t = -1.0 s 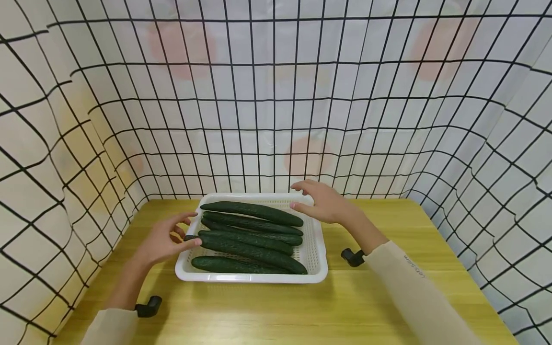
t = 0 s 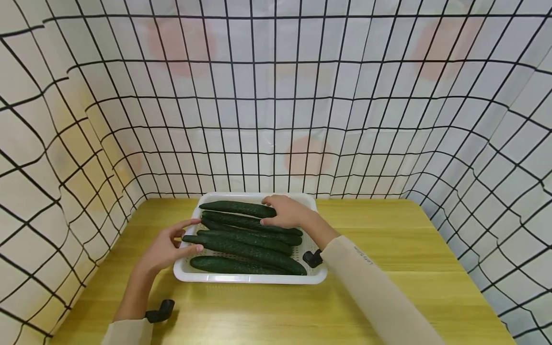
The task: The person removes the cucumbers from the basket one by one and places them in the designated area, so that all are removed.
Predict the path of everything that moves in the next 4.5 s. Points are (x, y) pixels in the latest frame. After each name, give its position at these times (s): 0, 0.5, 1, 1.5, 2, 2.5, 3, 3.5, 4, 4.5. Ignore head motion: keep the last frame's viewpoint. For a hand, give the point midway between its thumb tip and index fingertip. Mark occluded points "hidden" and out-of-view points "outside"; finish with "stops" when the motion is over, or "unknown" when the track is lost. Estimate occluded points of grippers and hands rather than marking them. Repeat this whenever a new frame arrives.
dark green cucumber: (252, 209) (252, 210) (251, 211) (250, 203) (261, 193) (297, 194) (343, 196) (372, 206) (370, 215) (368, 218)
right hand: (265, 211) (264, 214) (262, 215) (263, 204) (276, 193) (311, 194) (355, 197) (384, 207) (380, 214) (374, 217)

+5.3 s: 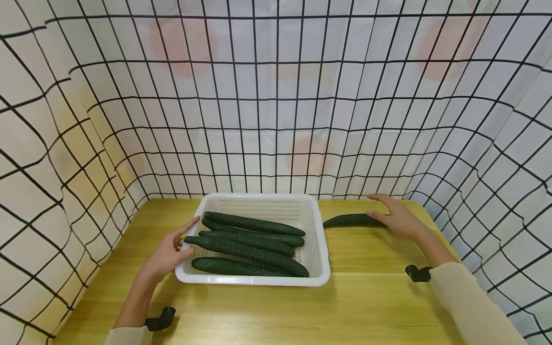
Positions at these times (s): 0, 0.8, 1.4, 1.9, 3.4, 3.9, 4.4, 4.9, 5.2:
dark green cucumber: (254, 224) (254, 224) (254, 224) (254, 224) (253, 218) (252, 208) (269, 199) (301, 197) (319, 199)
right hand: (371, 203) (310, 181) (272, 190) (266, 202) (270, 221) (270, 210) (282, 199) (317, 197) (336, 199)

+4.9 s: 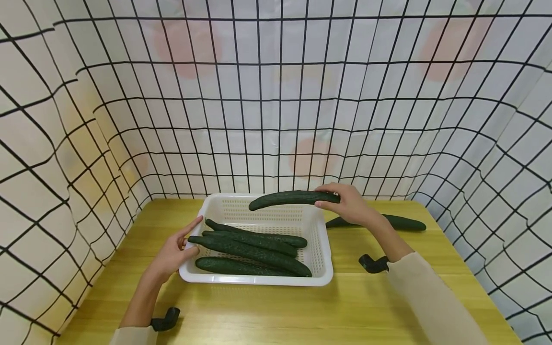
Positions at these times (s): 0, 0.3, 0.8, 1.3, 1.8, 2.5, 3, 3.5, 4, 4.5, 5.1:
dark green cucumber: (304, 197) (321, 199) (351, 203) (376, 211) (387, 224) (383, 230) stops
right hand: (319, 198) (338, 199) (366, 203) (392, 211) (399, 225) (390, 229) (387, 229) (377, 214) (349, 202) (318, 191) (285, 193)

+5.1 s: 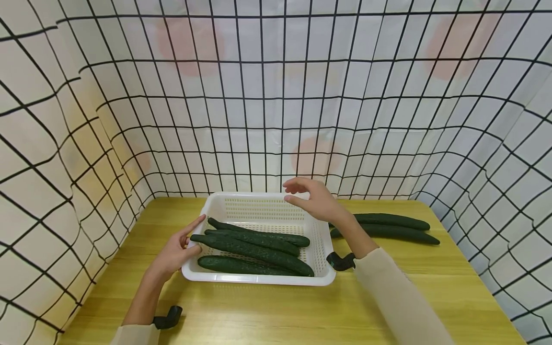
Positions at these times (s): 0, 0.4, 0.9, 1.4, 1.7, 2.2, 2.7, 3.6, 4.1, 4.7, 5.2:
dark green cucumber: (260, 233) (260, 233) (260, 233) (260, 233) (260, 233) (260, 231) (260, 225) (267, 209) (290, 206) (322, 209) (350, 213)
right hand: (288, 192) (274, 197) (267, 209) (270, 224) (274, 232) (275, 234) (272, 226) (283, 209) (306, 206) (336, 210) (363, 214)

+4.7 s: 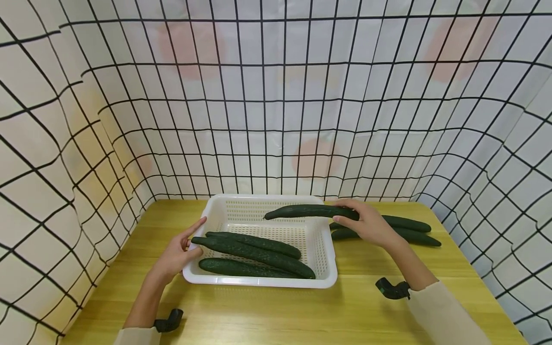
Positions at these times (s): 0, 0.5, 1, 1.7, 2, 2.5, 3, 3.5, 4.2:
dark green cucumber: (323, 211) (351, 215) (380, 222) (390, 243) stops
right hand: (336, 211) (364, 216) (393, 223) (396, 240) (392, 241) (391, 242) (382, 229) (355, 220) (305, 222)

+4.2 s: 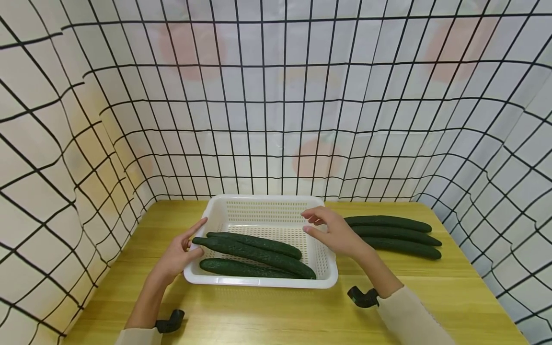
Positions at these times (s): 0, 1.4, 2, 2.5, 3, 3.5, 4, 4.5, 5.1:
dark green cucumber: (256, 241) (256, 242) (261, 244) (266, 245) (269, 243) (265, 231) (279, 225) (300, 222) (325, 221)
right hand: (306, 222) (274, 242) (276, 248) (277, 247) (275, 243) (278, 233) (294, 227) (314, 224) (338, 223)

